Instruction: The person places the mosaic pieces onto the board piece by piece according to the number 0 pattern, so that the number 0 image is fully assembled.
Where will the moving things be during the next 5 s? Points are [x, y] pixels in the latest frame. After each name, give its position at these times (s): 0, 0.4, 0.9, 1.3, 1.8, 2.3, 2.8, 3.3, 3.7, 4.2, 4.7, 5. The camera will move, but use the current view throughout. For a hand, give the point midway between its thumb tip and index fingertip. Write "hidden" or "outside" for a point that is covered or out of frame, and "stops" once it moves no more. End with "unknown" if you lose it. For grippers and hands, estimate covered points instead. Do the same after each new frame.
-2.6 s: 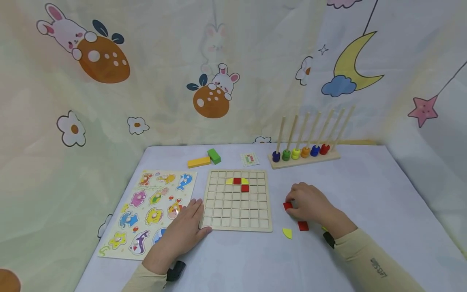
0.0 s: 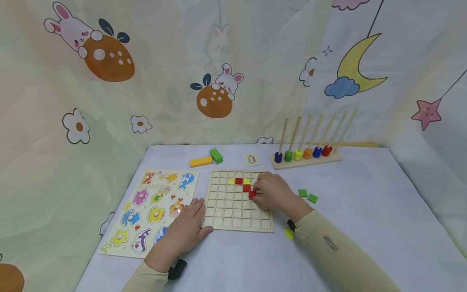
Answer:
right hand: [256, 198] [251, 198] [250, 199] [250, 199] [253, 196] [275, 189] [299, 197] [308, 214] [310, 224] [310, 230] [312, 233] [311, 227]

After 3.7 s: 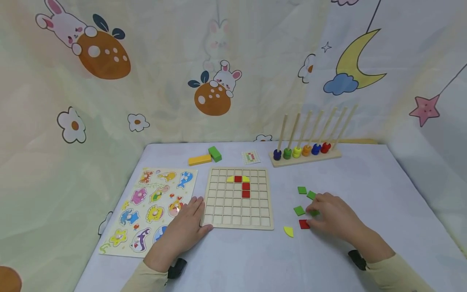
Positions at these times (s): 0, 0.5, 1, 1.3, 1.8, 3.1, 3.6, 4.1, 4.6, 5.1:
red square tile: [304, 224] [304, 224] [304, 224] [304, 220] [300, 205] [262, 196] [251, 198] [248, 202] stops
right hand: [310, 221] [309, 228] [311, 230] [311, 225] [307, 211] [267, 201] [256, 202] [253, 205] stops

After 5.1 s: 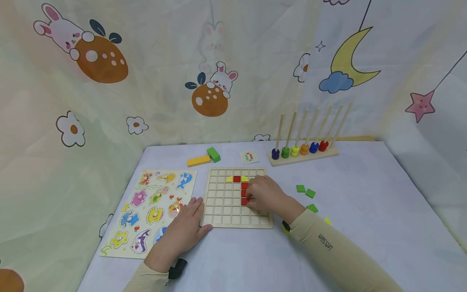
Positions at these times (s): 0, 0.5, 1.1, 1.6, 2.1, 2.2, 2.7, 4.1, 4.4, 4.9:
right hand: [250, 204] [251, 201] [273, 197] [298, 204] [317, 213] [321, 217] [328, 229] [327, 229] [326, 231] [323, 227]

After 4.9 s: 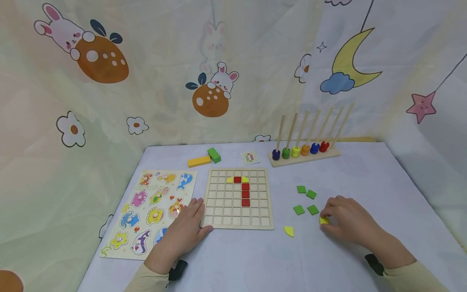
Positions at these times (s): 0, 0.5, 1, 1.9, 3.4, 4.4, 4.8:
yellow quarter-circle tile: [324, 221] [307, 209] [289, 201] [256, 205] [247, 210] stops
right hand: [324, 228] [309, 215] [289, 206] [256, 210] [246, 215] stops

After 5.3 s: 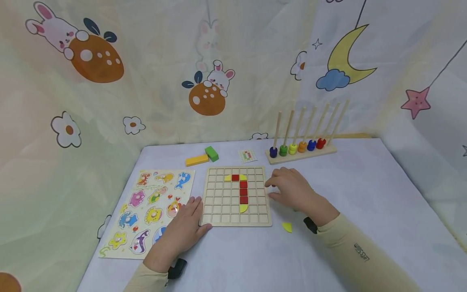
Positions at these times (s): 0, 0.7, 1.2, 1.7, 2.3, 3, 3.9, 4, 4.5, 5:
green square tile: [297, 206] [297, 206] [297, 206] [296, 206] [295, 206] [290, 205] [269, 200] [266, 200] [253, 201] [240, 204]
right hand: [269, 194] [294, 198] [300, 208] [299, 211] [299, 211] [295, 208] [273, 204] [270, 203] [257, 205] [244, 209]

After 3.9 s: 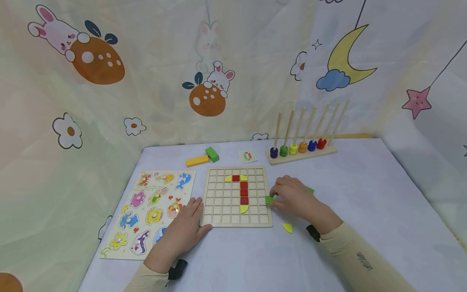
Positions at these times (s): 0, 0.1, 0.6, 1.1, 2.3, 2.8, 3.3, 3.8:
green square tile: [269, 200] [266, 200] [253, 201] [240, 205] [235, 209] stops
right hand: [273, 204] [271, 204] [257, 205] [244, 209] [239, 212] [240, 210] [263, 194] [288, 197]

